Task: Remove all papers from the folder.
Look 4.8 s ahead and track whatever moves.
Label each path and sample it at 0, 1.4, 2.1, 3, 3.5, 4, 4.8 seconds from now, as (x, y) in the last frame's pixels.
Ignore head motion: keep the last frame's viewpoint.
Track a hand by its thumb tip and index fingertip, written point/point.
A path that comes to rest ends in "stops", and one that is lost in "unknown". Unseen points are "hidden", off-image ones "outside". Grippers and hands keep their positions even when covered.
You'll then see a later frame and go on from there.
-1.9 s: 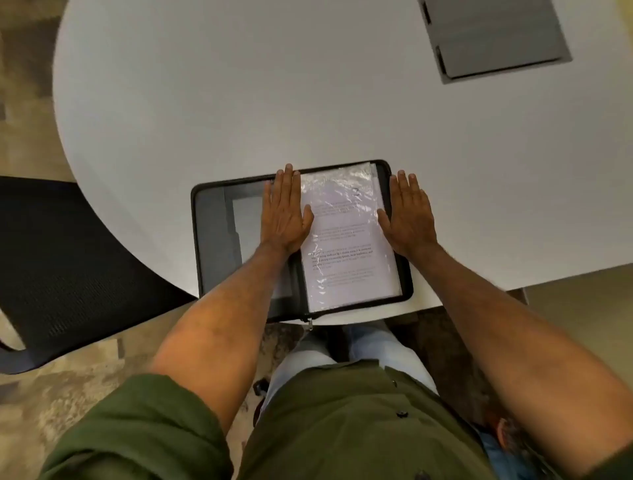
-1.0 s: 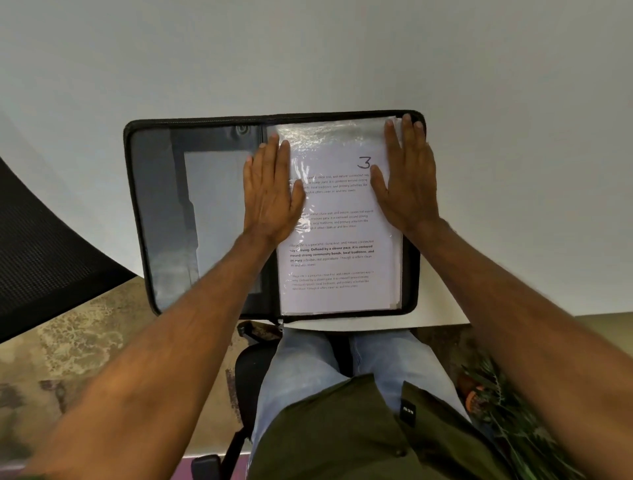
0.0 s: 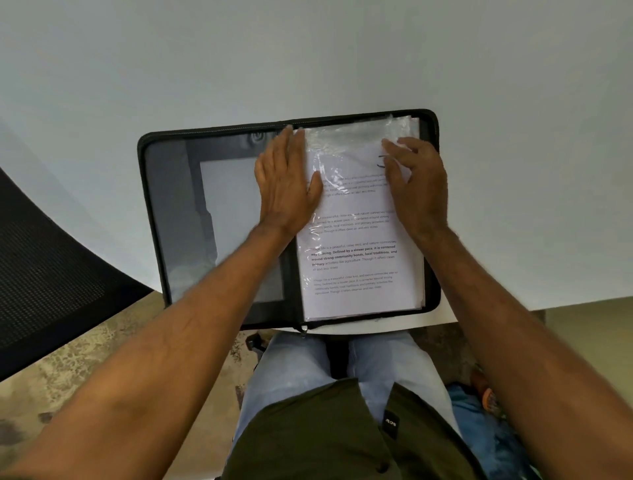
printed sheet marked 3: (360, 231) (356, 231) (357, 174) (346, 124) (332, 63) (333, 8) (336, 9)
left hand: (315, 170)/(301, 133) (331, 135)/(342, 139) (341, 91)/(337, 94) (291, 97)/(285, 93) (271, 53)/(272, 61) outside (268, 131)/(264, 120)
right hand: (391, 160)/(392, 140) (406, 188)/(403, 166) (408, 185)/(409, 167) (403, 180)/(404, 171) (402, 173)/(402, 164) stops

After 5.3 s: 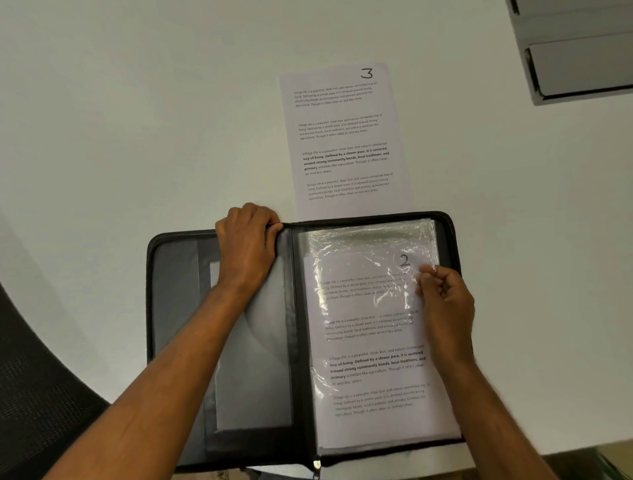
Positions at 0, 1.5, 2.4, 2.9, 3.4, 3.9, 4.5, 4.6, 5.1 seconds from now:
clear plastic sleeve: (376, 332) (232, 331) (239, 328) stops
left hand: (272, 224)/(273, 227) (163, 273)/(192, 287) (287, 291)/(282, 263) (333, 251)/(327, 218) (349, 235)/(349, 216) (358, 230)/(354, 223) (352, 224)/(352, 221) (351, 223)/(351, 222) (343, 224)/(355, 227)
right hand: (426, 277)/(422, 268) (198, 353)/(210, 324) (386, 274)/(402, 240) (401, 260)/(422, 228) (411, 265)/(415, 235) (430, 257)/(444, 236) (430, 254)/(437, 240) (429, 253)/(437, 239) (436, 266)/(434, 244)

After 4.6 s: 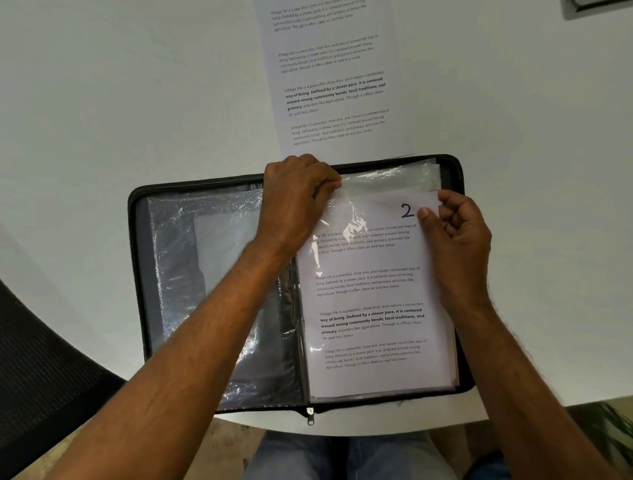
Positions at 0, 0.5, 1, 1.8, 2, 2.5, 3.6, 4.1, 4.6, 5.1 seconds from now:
printed sheet marked 2: (374, 291) (374, 291) (374, 291) (373, 293) (372, 294) (370, 265) (361, 201) (356, 177) (334, 73) (327, 71)
left hand: (336, 181)/(337, 180) (327, 183)/(341, 185) (338, 185)/(351, 182) (348, 196)/(353, 196) (348, 197)/(353, 199) (347, 166)/(350, 168) (302, 136)/(294, 128) (301, 140)/(296, 145) (271, 52)/(274, 58) (276, 41)/(264, 19)
right hand: (425, 211)/(434, 195) (432, 225)/(431, 201) (434, 228)/(432, 205) (433, 225)/(431, 204) (432, 226)/(430, 204) (435, 228)/(437, 208) (431, 228)/(434, 212) (431, 229)/(432, 212) (427, 226)/(431, 206) (425, 225)/(430, 204)

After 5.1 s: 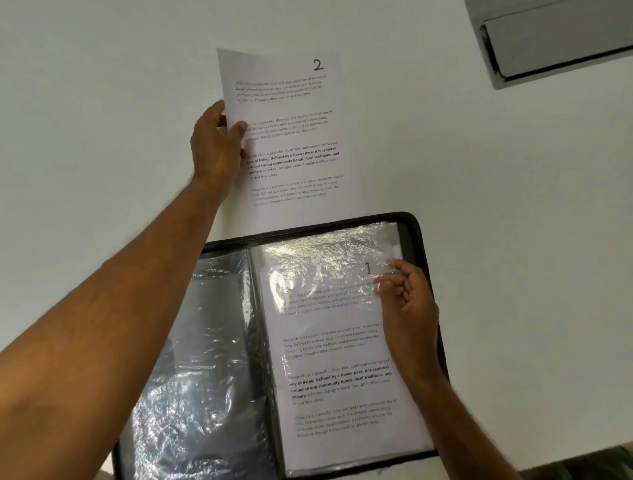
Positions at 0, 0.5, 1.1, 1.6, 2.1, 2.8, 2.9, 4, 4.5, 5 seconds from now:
clear plastic sleeve: (338, 342) (340, 341) (317, 350) (223, 379) (192, 368) stops
left hand: (238, 122)/(226, 104) (264, 218)/(266, 204) (261, 279)/(256, 254) (189, 262)/(220, 262) (189, 270)/(199, 259) (258, 293)/(249, 255) (274, 292)/(266, 253) (272, 257)/(295, 262) (317, 264)/(319, 254) (326, 263)/(329, 250)
right hand: (387, 283)/(390, 262) (386, 283)/(391, 263) (348, 321)/(335, 326) (208, 359)/(192, 341) (211, 391)/(205, 356) (341, 289)/(364, 250) (348, 280)/(383, 241) (387, 277)/(395, 246) stops

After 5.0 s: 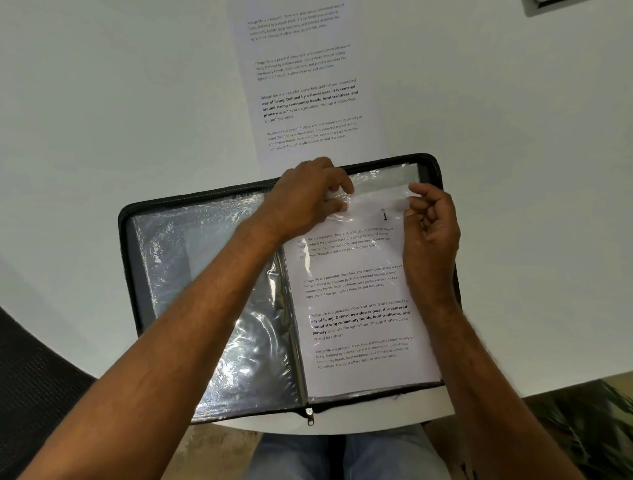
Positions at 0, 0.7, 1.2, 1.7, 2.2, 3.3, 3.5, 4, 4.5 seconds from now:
printed sheet marked 1: (358, 289) (357, 271) (347, 206) (343, 205) (325, 160) (302, 82) stops
clear plastic sleeve: (358, 281) (360, 283) (356, 284) (355, 283) (353, 286) (361, 280) (362, 281) (343, 289) (244, 311)
left hand: (346, 204)/(349, 191) (343, 185)/(344, 189) (325, 111)/(327, 114) (284, 163)/(273, 150) (257, 117)/(259, 112) (244, 56)/(225, 27) (269, 118)/(270, 103) (276, 228)/(268, 205) (199, 229)/(225, 227)
right hand: (411, 211)/(414, 188) (397, 218)/(410, 191) (395, 219)/(405, 200) (397, 221)/(404, 206) (396, 221)/(401, 208) (395, 218)/(396, 207) (396, 218)/(395, 209) (363, 230)/(356, 231) (233, 264)/(227, 259)

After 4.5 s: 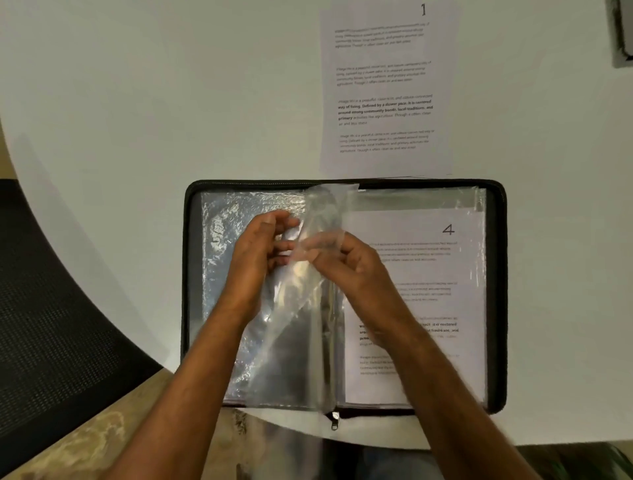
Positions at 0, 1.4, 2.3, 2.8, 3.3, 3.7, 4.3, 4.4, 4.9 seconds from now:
printed sheet marked 4: (415, 302) (415, 302) (415, 302) (415, 302) (415, 302) (414, 302) (415, 259) (417, 236) (416, 196)
clear plastic sleeve: (302, 302) (272, 294) stops
left hand: (273, 215)/(291, 218) (303, 229)/(275, 177) (392, 200)/(393, 195) (393, 195)/(392, 198) (392, 188)/(395, 194) (401, 214)/(404, 210) (403, 170)/(400, 170) (406, 150)/(404, 151) (384, 108)/(365, 101)
right hand: (309, 254)/(303, 248) (436, 232)/(478, 197) (458, 222)/(480, 196) (483, 221)/(474, 212) (488, 218)/(476, 211) (485, 216)/(474, 209) (470, 223)/(473, 213) (465, 227)/(474, 215) (464, 233)/(469, 224)

